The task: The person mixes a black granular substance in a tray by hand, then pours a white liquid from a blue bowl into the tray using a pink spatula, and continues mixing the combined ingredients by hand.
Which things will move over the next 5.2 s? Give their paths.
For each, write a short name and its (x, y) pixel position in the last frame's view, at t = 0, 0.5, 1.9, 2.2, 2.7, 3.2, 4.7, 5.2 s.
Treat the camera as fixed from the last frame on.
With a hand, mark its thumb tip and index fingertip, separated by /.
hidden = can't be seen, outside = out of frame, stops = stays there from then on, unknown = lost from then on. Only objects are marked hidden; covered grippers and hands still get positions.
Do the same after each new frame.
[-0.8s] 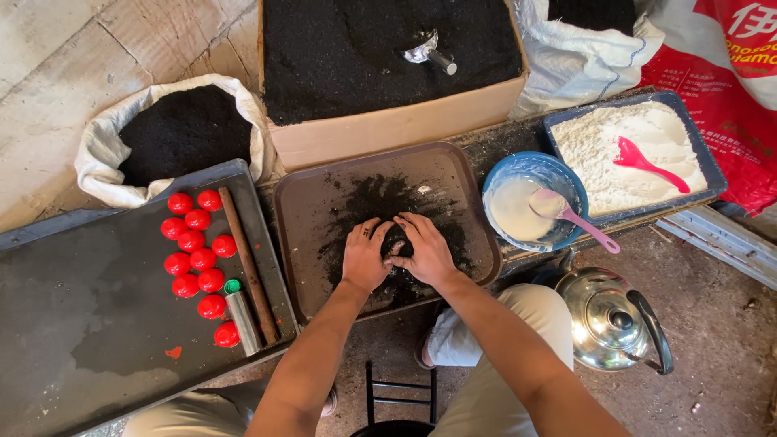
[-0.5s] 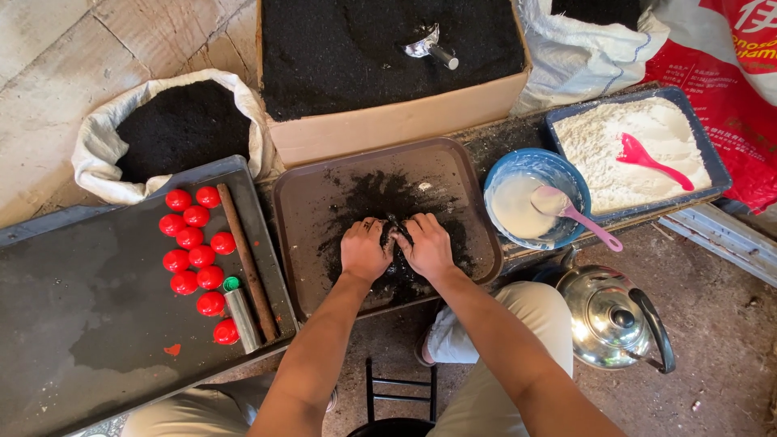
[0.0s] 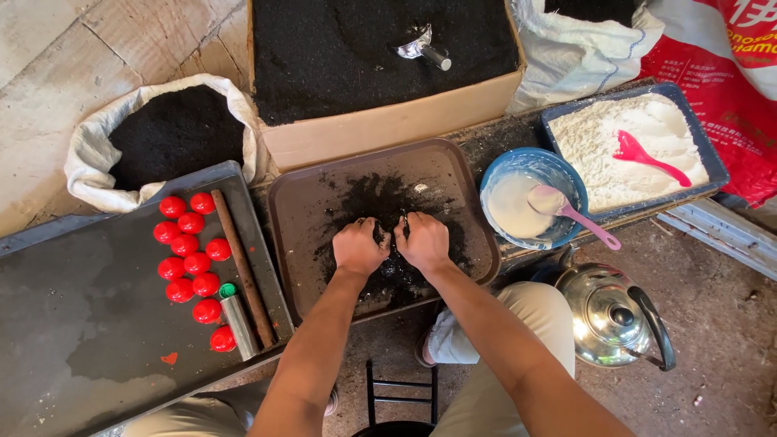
left hand: (386, 234)/(374, 225) (386, 282)/(369, 233) (363, 247)/(361, 230) (366, 264)/(366, 226) (368, 246)/(343, 219) (374, 234)/(359, 211) (378, 223)/(370, 240) (378, 250)/(366, 228)
right hand: (401, 222)/(409, 231) (394, 277)/(398, 224) (399, 248)/(388, 217) (398, 243)/(389, 222) (405, 229)/(404, 211) (412, 224)/(416, 197) (392, 225)/(398, 230) (397, 238)/(399, 219)

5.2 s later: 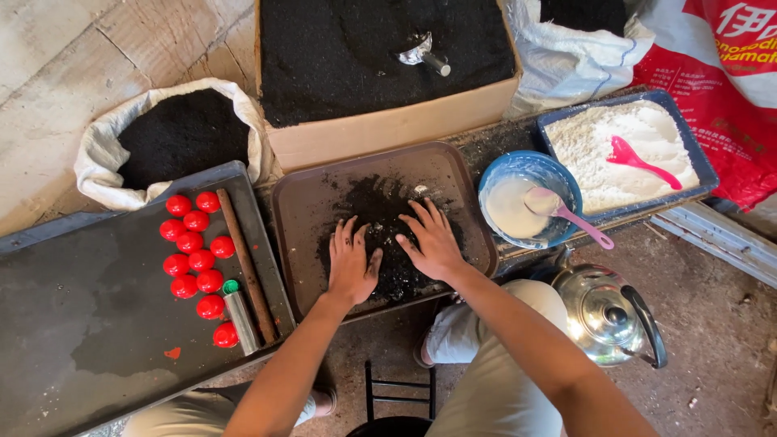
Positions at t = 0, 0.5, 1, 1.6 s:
left hand: (379, 248)/(367, 226) (390, 256)/(386, 221) (389, 242)/(382, 229) (388, 237)/(375, 234)

